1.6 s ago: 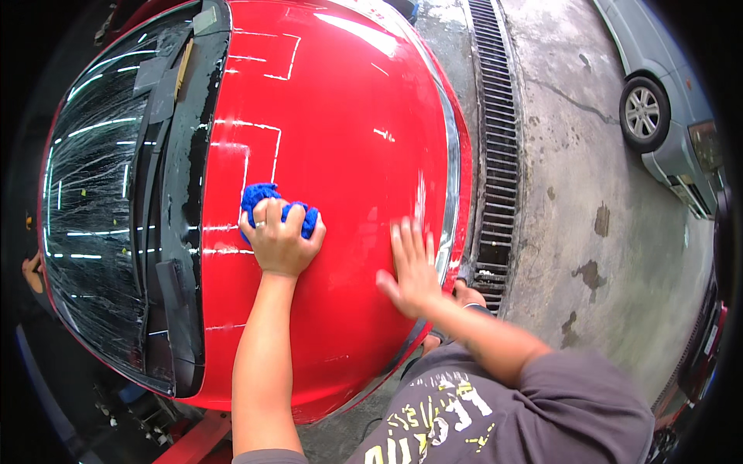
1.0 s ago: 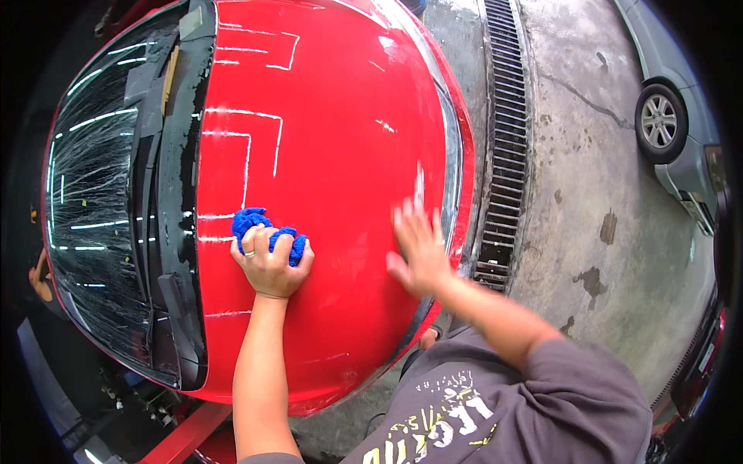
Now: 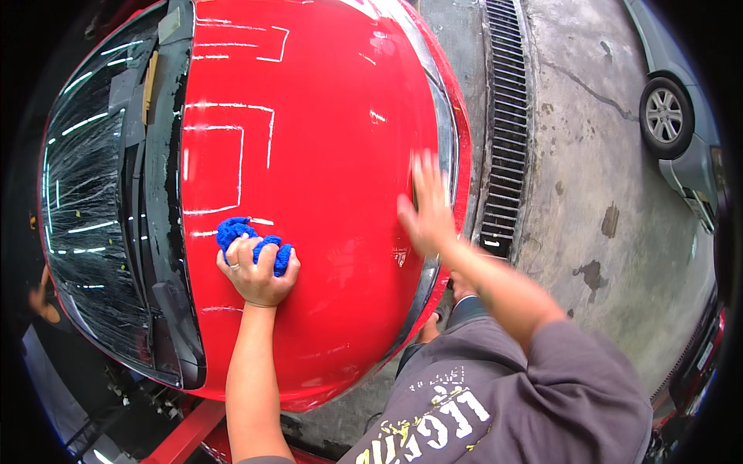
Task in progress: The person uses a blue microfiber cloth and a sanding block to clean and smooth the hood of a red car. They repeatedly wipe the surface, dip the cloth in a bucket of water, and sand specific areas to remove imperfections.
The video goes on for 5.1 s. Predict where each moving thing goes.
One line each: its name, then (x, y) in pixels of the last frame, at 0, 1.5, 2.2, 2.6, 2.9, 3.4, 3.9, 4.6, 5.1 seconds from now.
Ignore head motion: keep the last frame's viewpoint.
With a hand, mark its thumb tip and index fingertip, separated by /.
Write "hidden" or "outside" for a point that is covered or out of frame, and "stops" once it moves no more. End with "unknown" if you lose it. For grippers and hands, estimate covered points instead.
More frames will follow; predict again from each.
blue microfiber cloth: (251, 244) (253, 245) (254, 237) (256, 219) (257, 248) (264, 312) (265, 312) (268, 305) (271, 334)
gray sanding block: (416, 191) hidden hidden hidden (373, 355) hidden hidden (401, 212) hidden
left hand: (288, 251)/(274, 249) (289, 255)/(277, 251) (287, 246)/(277, 241) (289, 230)/(275, 225) (289, 256)/(278, 249) (293, 316)/(283, 315) (297, 316)/(287, 315) (302, 317)/(291, 315) (304, 341)/(290, 334)
right hand: (398, 202)/(419, 158) (387, 133)/(401, 93) (402, 123)/(416, 87) (413, 167)/(440, 134) (360, 355)/(383, 327) (349, 360)/(369, 339) (348, 347)/(370, 320) (372, 216)/(403, 174) (389, 179)/(408, 131)

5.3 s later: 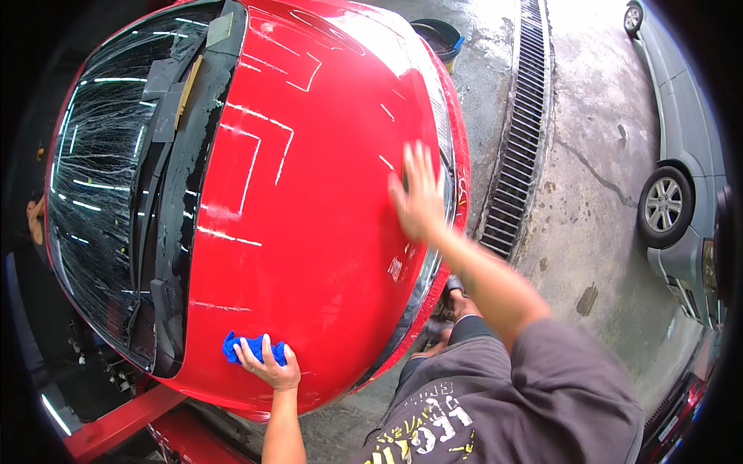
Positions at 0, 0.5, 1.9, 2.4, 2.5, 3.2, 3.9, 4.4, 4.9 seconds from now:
blue microfiber cloth: (255, 349) (289, 319) (244, 123) (243, 132) (244, 132) (253, 132) (334, 61) (249, 127) (250, 130)
gray sanding block: hidden hidden (399, 70) (408, 109) (422, 137) (466, 93) (472, 63) (419, 149) (415, 120)
left hand: (283, 345)/(265, 335) (331, 312)/(305, 302) (274, 126)/(263, 127) (274, 127)/(264, 131) (274, 128)/(263, 132) (290, 136)/(269, 123) (356, 67)/(347, 68) (276, 128)/(261, 127) (277, 127)/(263, 126)
right hand: (391, 188)/(412, 154) (398, 190)/(414, 155) (385, 87)/(396, 62) (392, 119)/(400, 83) (406, 154)/(413, 112) (473, 81)/(456, 89) (462, 70)/(471, 69) (429, 158)/(420, 123) (416, 123)/(414, 93)

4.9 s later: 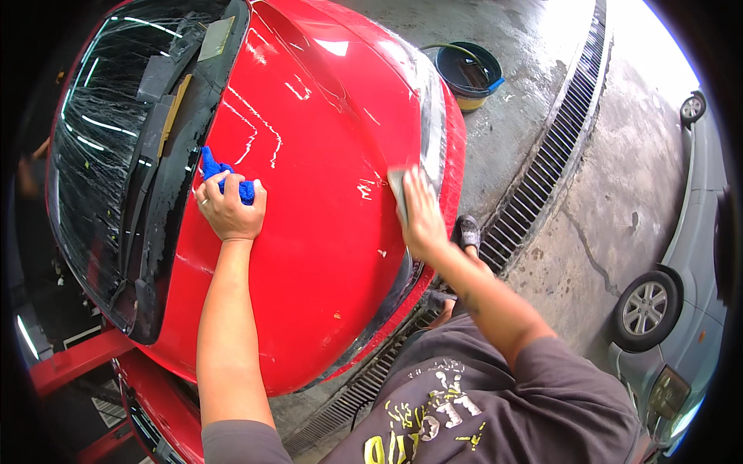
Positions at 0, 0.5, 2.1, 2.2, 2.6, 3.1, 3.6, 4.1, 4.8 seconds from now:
blue microfiber cloth: (226, 180) (230, 172) (231, 168) (232, 168) (228, 180) (227, 194) (301, 156) (270, 96) (249, 94)
gray sanding block: (401, 193) (369, 114) (413, 108) (412, 104) (381, 76) (329, 42) (423, 117) (372, 149) (335, 44)
left hand: (254, 179)/(240, 177) (257, 177)/(242, 174) (256, 177)/(242, 174) (259, 174)/(244, 171) (257, 185)/(243, 182) (256, 201)/(240, 192) (330, 170)/(322, 161) (291, 102)/(280, 103) (274, 96)/(259, 92)
right hand: (401, 196)/(410, 162) (376, 139)/(379, 102) (404, 151)/(415, 116) (407, 128)/(417, 95) (390, 96)/(382, 66) (330, 50)/(329, 31) (427, 145)/(423, 111) (380, 162)/(372, 126) (331, 53)/(337, 32)

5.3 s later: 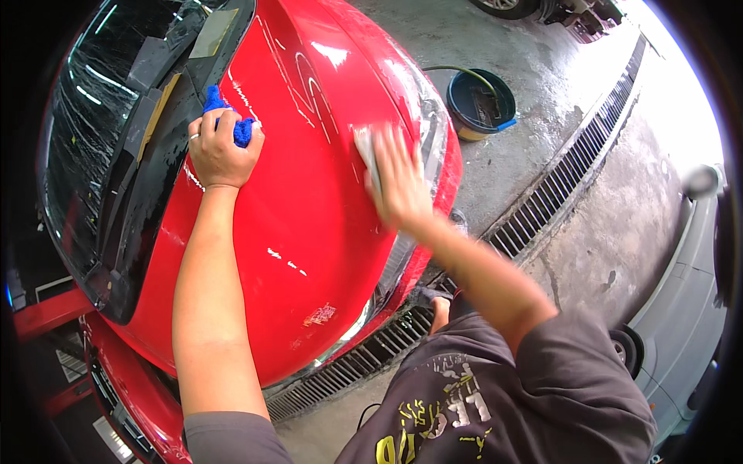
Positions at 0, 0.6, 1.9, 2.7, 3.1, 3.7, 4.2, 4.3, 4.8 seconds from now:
blue microfiber cloth: (228, 117) (228, 115) (222, 139) (226, 144) (225, 144) (227, 127) (230, 124) (222, 136) (226, 123)
gray sanding block: (369, 154) (398, 181) (311, 38) outside (270, 4) outside (301, 1) (330, 73) (349, 169)
left hand: (254, 122)/(238, 117) (255, 120)/(239, 115) (256, 155)/(235, 136) (260, 160)/(240, 143) (257, 160)/(238, 140) (259, 144)/(241, 127) (260, 141)/(242, 123) (255, 151)/(237, 134) (256, 134)/(240, 123)
right hand: (365, 176)/(380, 136) (386, 206)/(404, 169) (318, 53)/(316, 28) (287, 7)/outside (289, 24)/outside outside (302, 20)/(309, 4) (329, 87)/(333, 58) (355, 195)/(354, 147)

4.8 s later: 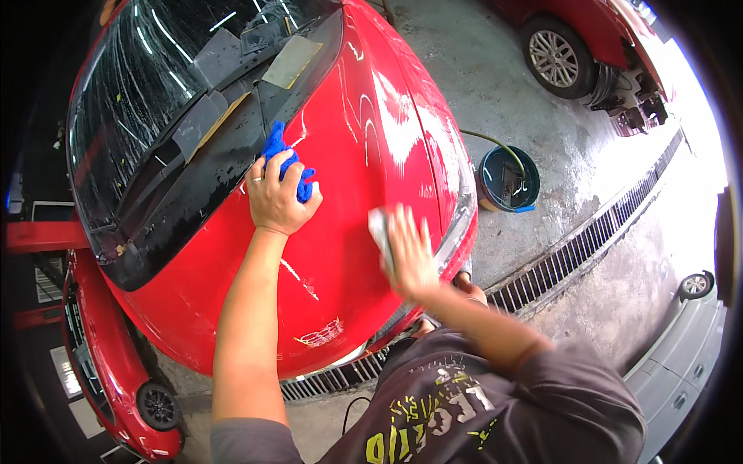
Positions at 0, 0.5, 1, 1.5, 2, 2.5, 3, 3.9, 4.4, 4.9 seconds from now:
blue microfiber cloth: (287, 161) (286, 160) (408, 161) (513, 154) (518, 159) (523, 163) (343, 127) (207, 340) (274, 281) (218, 246)
gray sanding block: (382, 234) (386, 273) (540, 240) (519, 196) (524, 202) (529, 208) (544, 232) (537, 338) (455, 345) (333, 343)
left hand: (312, 182)/(300, 167) (309, 179)/(297, 165) (433, 185)/(426, 176) (520, 167)/(509, 144) (477, 203)/(481, 192) (528, 175)/(513, 156) (403, 137)/(372, 108) (220, 327)/(194, 332) (314, 296)/(298, 276) (249, 259)/(229, 239)
right hand: (380, 257)/(391, 216) (387, 297)/(391, 260) (539, 247)/(536, 251) (520, 206)/(521, 198) (494, 214)/(493, 212) (530, 199)/(528, 199) (546, 215)/(541, 212) (530, 332)/(530, 322) (460, 330)/(454, 330) (308, 350)/(334, 334)

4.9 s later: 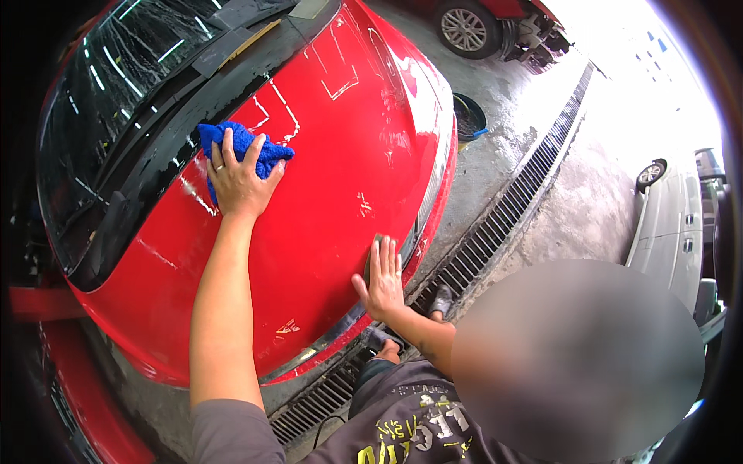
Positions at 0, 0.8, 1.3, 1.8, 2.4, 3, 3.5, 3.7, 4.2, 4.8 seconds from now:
blue microfiber cloth: (243, 150) (245, 151) (239, 165) (241, 156) (243, 159) (241, 152) (235, 150) (234, 155) (236, 154) (247, 137)
gray sanding block: (378, 253) (403, 122) (399, 119) (395, 117) (383, 74) (382, 146) (371, 135) (366, 59) hidden hidden
left hand: (276, 163)/(260, 133) (279, 167)/(263, 134) (274, 191)/(252, 157) (271, 172)/(255, 139) (276, 177)/(258, 143) (272, 165)/(256, 134) (254, 182)/(249, 145) (257, 194)/(251, 154) (259, 191)/(254, 152) (262, 184)/(265, 145)
right hand: (352, 275)/(377, 241) (382, 142)/(394, 113) (333, 20)/(346, 2) (364, 146)/(382, 112) (349, 100)/(366, 70) (352, 180)/(373, 138) (343, 174)/(361, 135) (329, 78)/(351, 53) (315, 62)/(347, 43) (315, 61)/(344, 43)

